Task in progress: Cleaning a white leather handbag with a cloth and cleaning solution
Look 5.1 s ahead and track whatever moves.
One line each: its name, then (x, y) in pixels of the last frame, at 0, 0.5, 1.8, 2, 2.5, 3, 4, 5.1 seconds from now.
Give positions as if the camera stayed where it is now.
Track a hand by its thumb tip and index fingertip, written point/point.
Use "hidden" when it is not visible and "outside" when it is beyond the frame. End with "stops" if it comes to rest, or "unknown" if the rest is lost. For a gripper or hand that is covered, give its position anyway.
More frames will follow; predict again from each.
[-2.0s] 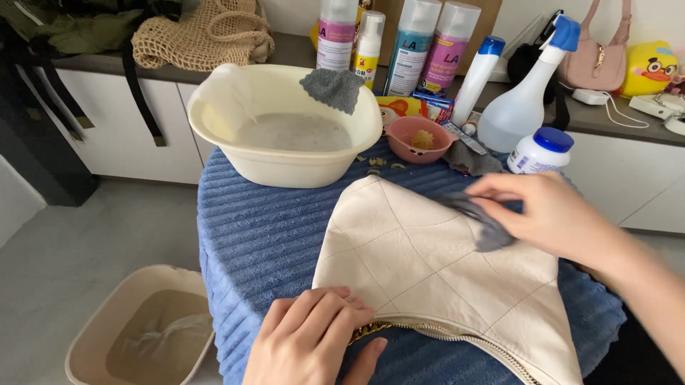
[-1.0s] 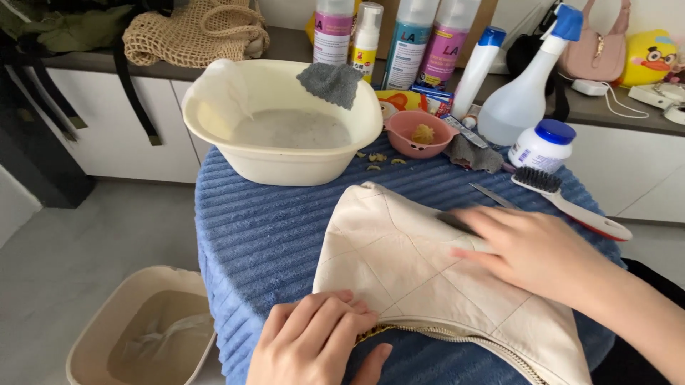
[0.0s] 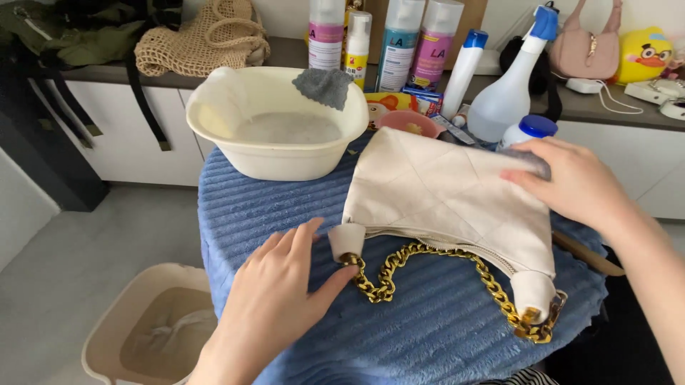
white leather handbag with gold chain: (452, 203) (436, 214) (479, 195) (471, 196) (468, 207) (465, 204) (472, 200) (462, 205)
gray and pink cleaning cloth: (530, 164) (410, 197) (477, 106) (434, 116) (434, 137) (431, 140) (446, 120) (446, 162)
left hand: (353, 271)/(317, 218) (344, 246)/(336, 217) (428, 142)/(418, 152) (420, 143)/(416, 155) (428, 169)/(403, 175) (425, 176)/(409, 174) (435, 162)/(413, 171) (429, 170)/(415, 186)
right hand: (504, 176)/(510, 150) (414, 167)/(434, 172) (474, 90)/(477, 86) (491, 87)/(424, 111) (429, 128)/(423, 113) (429, 140)/(426, 137) (451, 103)/(435, 120) (433, 133)/(435, 153)

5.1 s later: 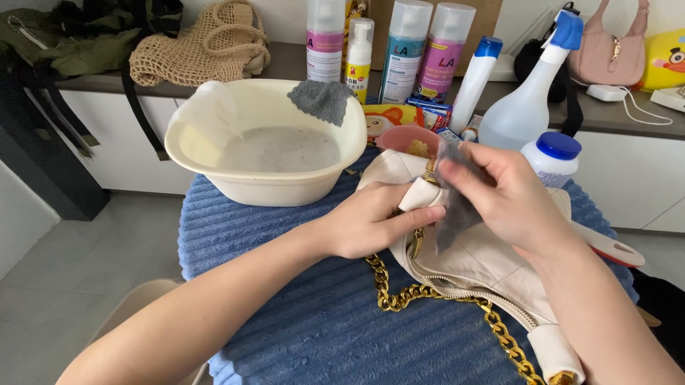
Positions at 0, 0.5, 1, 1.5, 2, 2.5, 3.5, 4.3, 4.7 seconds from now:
white leather handbag with gold chain: (476, 255) (486, 258) (494, 243) (490, 258) (484, 255) (488, 245) stops
gray and pink cleaning cloth: (457, 198) (412, 168) (413, 184) (430, 204) (421, 160) (426, 208) (506, 288) (545, 382) (542, 365)
left hand: (436, 212)/(420, 225) (397, 156)/(410, 133) (403, 152)/(416, 156) (409, 156)/(418, 172) (405, 158)/(416, 169) (405, 155)/(406, 180) (423, 180)/(407, 199) (423, 180)/(411, 198) (424, 185)/(409, 194)
right hand: (441, 164)/(444, 185) (415, 207)/(401, 149) (412, 196)/(421, 191) (416, 184)/(457, 215) (432, 179)/(398, 144) (397, 242)/(427, 228) (534, 324)/(520, 312) outside (583, 378)/(551, 369)

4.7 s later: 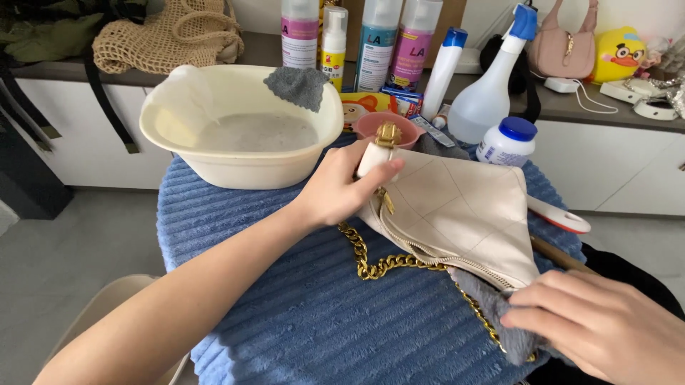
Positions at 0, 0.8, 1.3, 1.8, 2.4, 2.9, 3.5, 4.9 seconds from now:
white leather handbag with gold chain: (455, 214) (425, 191) (432, 198) (439, 204) (431, 207) (426, 197) (432, 198) (480, 217)
gray and pink cleaning cloth: (503, 319) (486, 227) (475, 255) (495, 303) (518, 300) (562, 236) (562, 232) (593, 185)
left hand: (397, 161)/(384, 171) (402, 200)/(398, 217) (403, 204)/(399, 219) (412, 221)/(403, 238) (374, 306)/(380, 260) (331, 241)/(331, 258) (366, 310)/(361, 271) (459, 273)/(490, 221)
right hand: (536, 326)/(511, 321) (475, 195)/(472, 204) (458, 254)/(456, 242) (527, 309)/(486, 305) (510, 292)/(514, 270) (582, 215)/(557, 222) (579, 203)/(557, 218) (658, 104)/(612, 148)

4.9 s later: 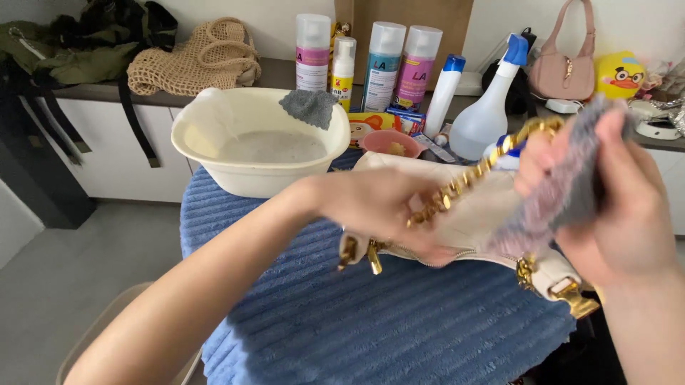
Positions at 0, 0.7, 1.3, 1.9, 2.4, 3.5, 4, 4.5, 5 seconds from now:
white leather handbag with gold chain: (466, 214) (447, 225) (444, 216) (465, 211) (433, 219) (449, 221) (440, 224) (434, 220) (465, 210)
gray and pink cleaning cloth: (562, 187) (483, 184) (410, 195) (394, 212) (438, 175) (425, 193) (439, 181) (436, 181) (406, 200)
left hand: (447, 261)/(476, 219) (396, 166)/(398, 189) (387, 154)/(392, 177) (402, 162)/(404, 186) (398, 198)/(427, 171) (407, 177)/(408, 166) (410, 183)/(410, 169) (402, 172)/(409, 154) (404, 176)/(399, 163)
right hand: (608, 119)/(576, 155) (477, 170)/(472, 163) (399, 183)/(405, 186) (390, 204)/(397, 193) (446, 169)/(453, 161) (416, 189)/(422, 159) (451, 162)/(434, 168) (440, 189)/(425, 162) (398, 218)/(412, 153)

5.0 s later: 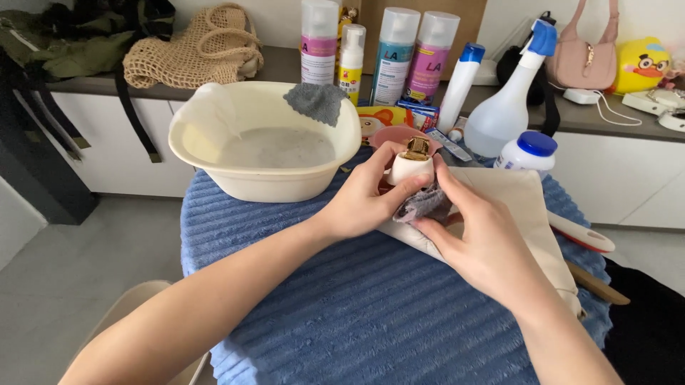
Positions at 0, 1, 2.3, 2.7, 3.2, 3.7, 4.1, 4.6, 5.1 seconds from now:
white leather handbag with gold chain: (492, 219) (479, 239) (480, 228) (473, 225) (471, 226) (465, 223) (448, 229) (475, 235) (471, 235)
gray and pink cleaning cloth: (424, 205) (426, 200) (446, 186) (456, 148) (436, 176) (476, 156) (477, 204) (415, 184) (407, 171)
left hand: (423, 180)/(416, 165) (420, 187)/(404, 174) (419, 229)/(422, 214) (417, 198)/(429, 178) (434, 196)/(440, 189) (416, 166)/(429, 195) (421, 185)/(435, 177) (387, 164)/(399, 166) (402, 171)/(427, 165)
right hand: (415, 226)/(431, 153) (439, 209)/(409, 194) (443, 181)/(434, 190) (455, 154)/(462, 126) (438, 189)/(428, 135) (492, 148)/(502, 138) (479, 186)/(471, 165) (443, 180)/(456, 153) (426, 189)/(416, 188)

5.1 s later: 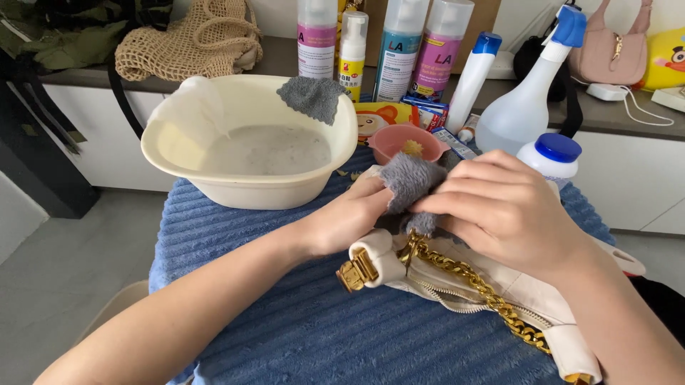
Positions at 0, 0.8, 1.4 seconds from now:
gray and pink cleaning cloth: (412, 187) (463, 198) (461, 186)
left hand: (406, 187)/(436, 179) (422, 249)/(452, 205) (417, 225)/(437, 172)
right hand: (434, 208)/(421, 208) (452, 187)/(439, 188) (453, 186)/(447, 171)

